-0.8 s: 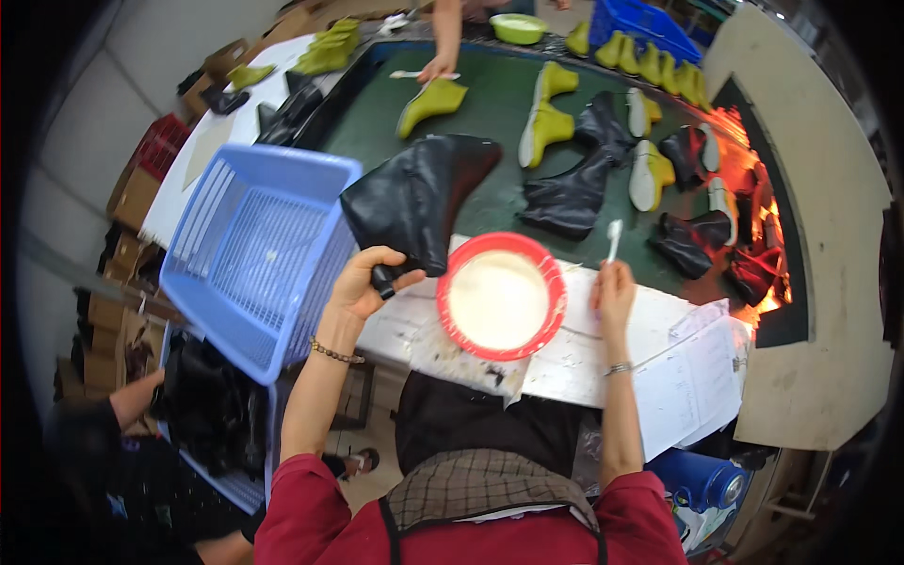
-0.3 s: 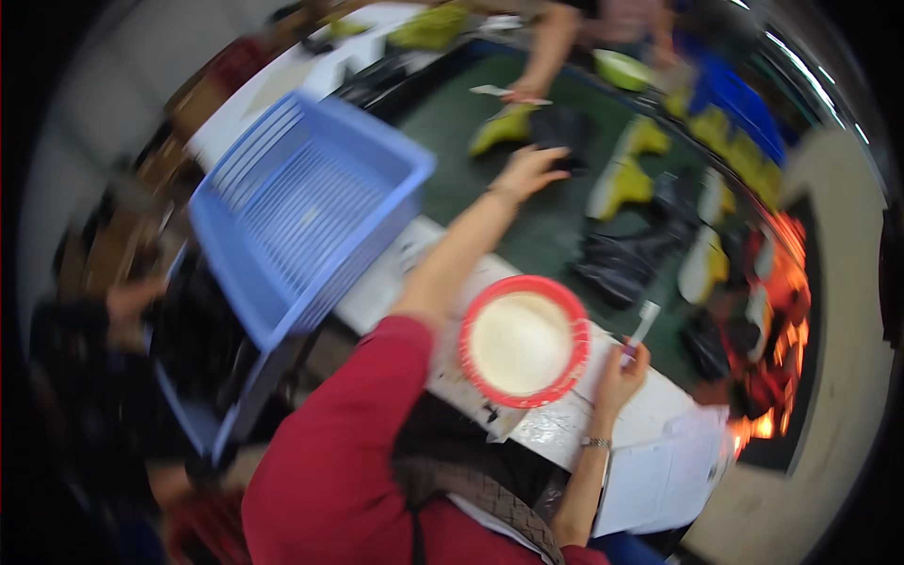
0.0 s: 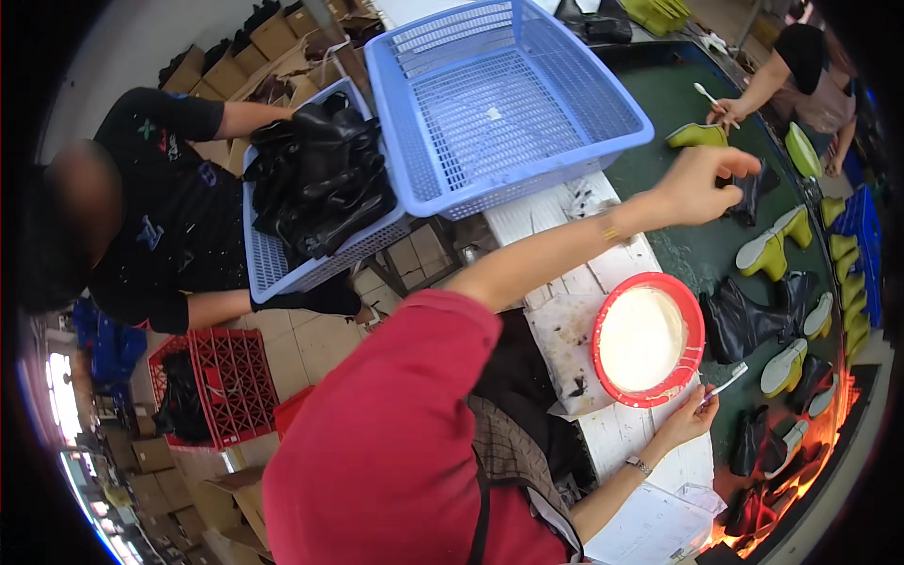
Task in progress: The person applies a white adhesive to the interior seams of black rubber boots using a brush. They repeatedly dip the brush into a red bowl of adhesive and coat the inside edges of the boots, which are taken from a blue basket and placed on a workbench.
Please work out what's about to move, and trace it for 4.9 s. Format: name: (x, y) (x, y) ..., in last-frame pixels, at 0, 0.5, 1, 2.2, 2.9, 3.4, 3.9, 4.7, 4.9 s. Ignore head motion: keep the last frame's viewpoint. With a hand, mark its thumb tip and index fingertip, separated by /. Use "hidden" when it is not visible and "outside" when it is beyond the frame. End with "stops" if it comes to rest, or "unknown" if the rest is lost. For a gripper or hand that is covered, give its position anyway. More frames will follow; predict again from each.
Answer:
black boot upper: hidden (305, 162) (267, 181) (522, 364) (518, 351) (551, 370) (572, 326) (667, 237) (685, 257)
white and purple toothbrush: (723, 384) (735, 393) (731, 388) (659, 331) (658, 371) (664, 378) (662, 369) (653, 291) (704, 347)
left hand: (736, 197)/(754, 168) (323, 145)/(323, 128) (237, 182)/(237, 164) (465, 364)/(495, 347) (529, 340)/(537, 330) (583, 368)/(586, 356) (614, 313)/(611, 304) (708, 197)/(687, 163) (607, 315)/(679, 194)
right hand: (702, 389)/(706, 386) (723, 388)/(705, 397) (718, 383)/(701, 397) (597, 348)/(619, 304) (661, 385)/(671, 377) (673, 396)/(683, 382) (665, 391)/(677, 380) (627, 306)/(642, 299) (662, 323)/(667, 324)

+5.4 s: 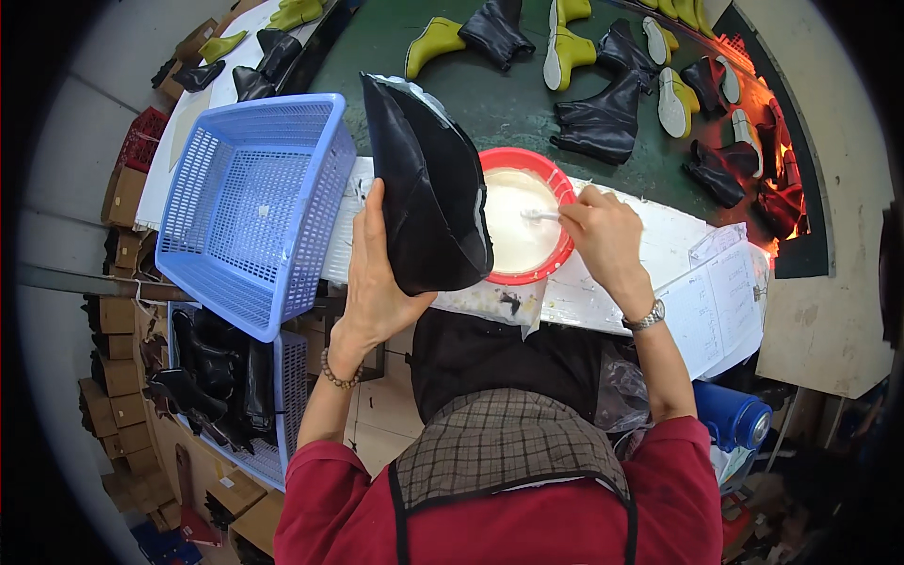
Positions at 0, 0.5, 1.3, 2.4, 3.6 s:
black boot upper: (428, 191) (476, 206) (390, 124) (378, 254) (416, 144)
white and purple toothbrush: (548, 216) (557, 166) (537, 242) (513, 198) (630, 186)
left hand: (432, 277)/(371, 182) (456, 305)/(417, 203) (433, 198)/(361, 186) (285, 346)/(368, 284) (411, 198)/(407, 113)
right hand: (567, 214)/(569, 209) (580, 181)/(582, 164) (560, 250)/(563, 231) (544, 201)/(543, 187) (630, 183)/(619, 184)

